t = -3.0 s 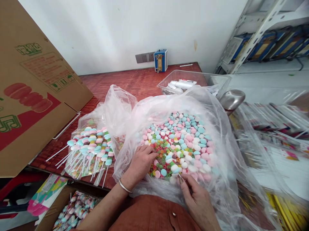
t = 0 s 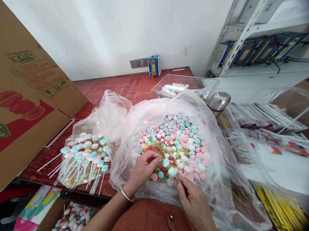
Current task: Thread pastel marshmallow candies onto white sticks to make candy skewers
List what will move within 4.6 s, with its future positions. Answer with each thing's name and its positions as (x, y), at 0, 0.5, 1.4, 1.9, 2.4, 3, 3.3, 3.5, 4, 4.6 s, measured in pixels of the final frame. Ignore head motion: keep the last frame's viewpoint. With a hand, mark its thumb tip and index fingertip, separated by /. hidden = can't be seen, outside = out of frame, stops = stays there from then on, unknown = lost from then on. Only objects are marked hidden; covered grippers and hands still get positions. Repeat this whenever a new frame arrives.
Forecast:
white stick with pastel candies and green gummies: (172, 171) (168, 167) (179, 154) (178, 155) (177, 155) (185, 142) (186, 144) (186, 143) (180, 158) (179, 158)
blue and white marshmallow: hidden hidden hidden hidden (154, 135) (177, 146) (178, 148) (178, 148) (167, 138) (171, 141)
small gummy ring: (162, 158) (162, 154) (174, 143) (173, 144) (172, 144) hidden hidden hidden (173, 146) (174, 145)
left hand: (162, 159)/(160, 159) (160, 146)/(165, 153) (157, 133)/(159, 132) (152, 134)/(153, 134) (152, 136)/(154, 135) (179, 149)/(181, 144) (180, 147)/(182, 143) (183, 152)/(183, 142) (171, 139)/(171, 134) (169, 144)/(175, 137)
right hand: (178, 181)/(173, 180) (176, 183)/(170, 172) (181, 160)/(177, 164) (181, 161)/(177, 166) (181, 162)/(177, 166) (180, 148)/(178, 147) (181, 149)/(180, 148) (182, 147)/(180, 149) (184, 168)/(179, 166) (181, 164)/(176, 167)

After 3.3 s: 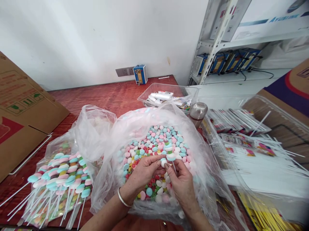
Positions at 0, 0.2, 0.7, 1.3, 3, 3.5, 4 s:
white stick with pastel candies and green gummies: (171, 157) (171, 156) (167, 172) (166, 172) hidden hidden hidden
white skewer stick: hidden hidden hidden hidden hidden (155, 218) (159, 210)
blue and white marshmallow: (164, 162) (164, 161) (152, 151) (157, 154) hidden hidden hidden
left hand: (165, 162)/(168, 156) (168, 167)/(169, 155) (156, 153)/(157, 146) (155, 158)/(161, 150) (51, 173)/(54, 161) (42, 163)/(46, 170) (27, 170)/(25, 169)
right hand: (166, 164)/(165, 161) (168, 161)/(166, 162) (171, 183)/(167, 180) (168, 179)/(163, 183) (120, 202)/(117, 188) (170, 227)/outside (173, 213)/(171, 215)

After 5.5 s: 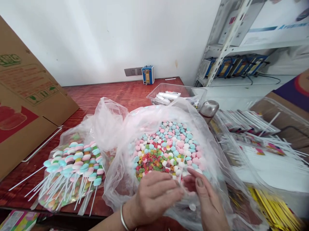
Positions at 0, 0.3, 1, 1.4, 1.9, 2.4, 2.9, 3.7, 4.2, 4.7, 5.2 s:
white skewer stick: (182, 172) (202, 174) (196, 170) (194, 171) (188, 169) (178, 164) (188, 165) (179, 165) stops
pastel blue marshmallow: hidden hidden hidden hidden (159, 141) (168, 149) stops
left hand: (174, 195)/(185, 193) (176, 176)/(186, 172) (161, 145)/(164, 146) (155, 140)/(157, 138) (158, 143)/(159, 140) (171, 152)/(168, 147) (170, 148)/(168, 147) (173, 149)/(171, 143) stops
right hand: (196, 178)/(190, 171) (201, 165)/(199, 163) (197, 170)/(191, 170) (195, 171)/(189, 169) (189, 172)/(183, 170) (179, 167)/(172, 158) (178, 160)/(176, 158) (180, 167)/(177, 179) (179, 167)/(179, 180) stops

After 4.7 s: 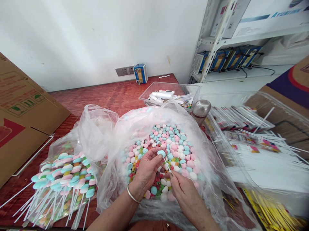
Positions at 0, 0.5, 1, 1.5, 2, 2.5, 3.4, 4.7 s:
white skewer stick: (170, 171) (170, 171) (170, 169) (169, 171) (164, 173) (161, 173) (163, 176) (159, 175)
pastel blue marshmallow: (161, 153) (161, 153) (164, 156) (165, 168) (160, 169) (157, 170) (158, 171) (155, 173)
left hand: (164, 154)/(162, 149) (163, 154)/(162, 149) (167, 158)/(166, 154) (164, 177)/(164, 161) (143, 160)/(144, 162) (148, 160)/(147, 163) (133, 164)/(135, 164) (148, 168)/(146, 171)
right hand: (171, 173)/(171, 186) (171, 173)/(173, 186) (171, 172)/(170, 183) (170, 172)/(166, 174) (166, 175)/(164, 181) (163, 175)/(161, 181) (164, 179)/(160, 180) (162, 184)/(155, 178)

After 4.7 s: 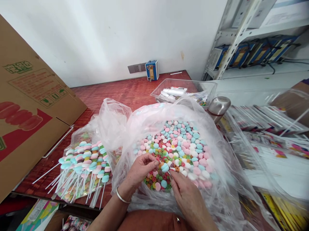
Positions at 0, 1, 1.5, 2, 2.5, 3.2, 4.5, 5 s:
white skewer stick: (170, 169) (179, 175) (176, 175) (177, 173) (183, 170) (183, 172) (191, 162) (192, 164)
pastel blue marshmallow: (165, 167) (175, 169) (171, 169) (174, 169) (180, 166) (180, 168) (189, 156) (191, 158)
red gummy ring: hidden (164, 159) (166, 161) (169, 165) (178, 163) (178, 165) (188, 151) (190, 153)
left hand: (160, 161)/(157, 164) (163, 160)/(163, 161) (167, 160)/(165, 160) (172, 163)/(171, 164) (159, 148)/(163, 146) (159, 138)/(161, 140) (180, 156)/(177, 147) (181, 157)/(179, 151)
right hand: (173, 178)/(166, 173) (185, 182)/(179, 180) (181, 182)/(174, 177) (182, 181)/(175, 173) (185, 175)/(179, 171) (185, 176)/(178, 171) (188, 164)/(183, 159) (193, 167)/(185, 164)

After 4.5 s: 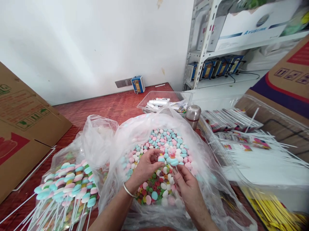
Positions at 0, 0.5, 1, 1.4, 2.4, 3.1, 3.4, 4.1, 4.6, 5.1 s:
white skewer stick: (176, 167) (177, 170) (171, 182) (170, 182) (170, 176) (167, 191) (172, 194) (162, 190) (162, 192) (164, 191)
pastel blue marshmallow: (174, 162) (176, 164) (168, 177) (168, 177) (166, 171) (162, 185) (161, 186) (158, 186) (159, 189) (161, 186)
blue and pink marshmallow: (161, 158) (164, 163) (157, 157) (159, 158) (162, 162) hidden hidden (151, 177) (152, 179) (156, 177)
red gummy ring: (173, 157) (174, 159) (166, 172) (166, 172) (164, 166) hidden hidden (155, 182) (156, 184) (159, 182)
small gummy ring: hidden hidden hidden hidden hidden hidden hidden (144, 169) (146, 174) (148, 173)
left hand: (165, 163)/(163, 155) (166, 165)/(165, 159) (160, 158)/(158, 154) (161, 161)/(160, 156) (157, 166)/(156, 153) (155, 159)/(160, 167) (161, 165)/(168, 175) (142, 171)/(144, 168) (145, 178)/(146, 169) (141, 170)/(142, 170)
right hand: (173, 170)/(169, 166) (177, 172)/(172, 171) (172, 185)/(166, 191) (171, 184)/(165, 188) (169, 178)/(167, 182) (167, 198)/(163, 196) (170, 199)/(168, 196) (162, 192)/(164, 202) (163, 194)/(164, 207) (166, 193)/(166, 205)

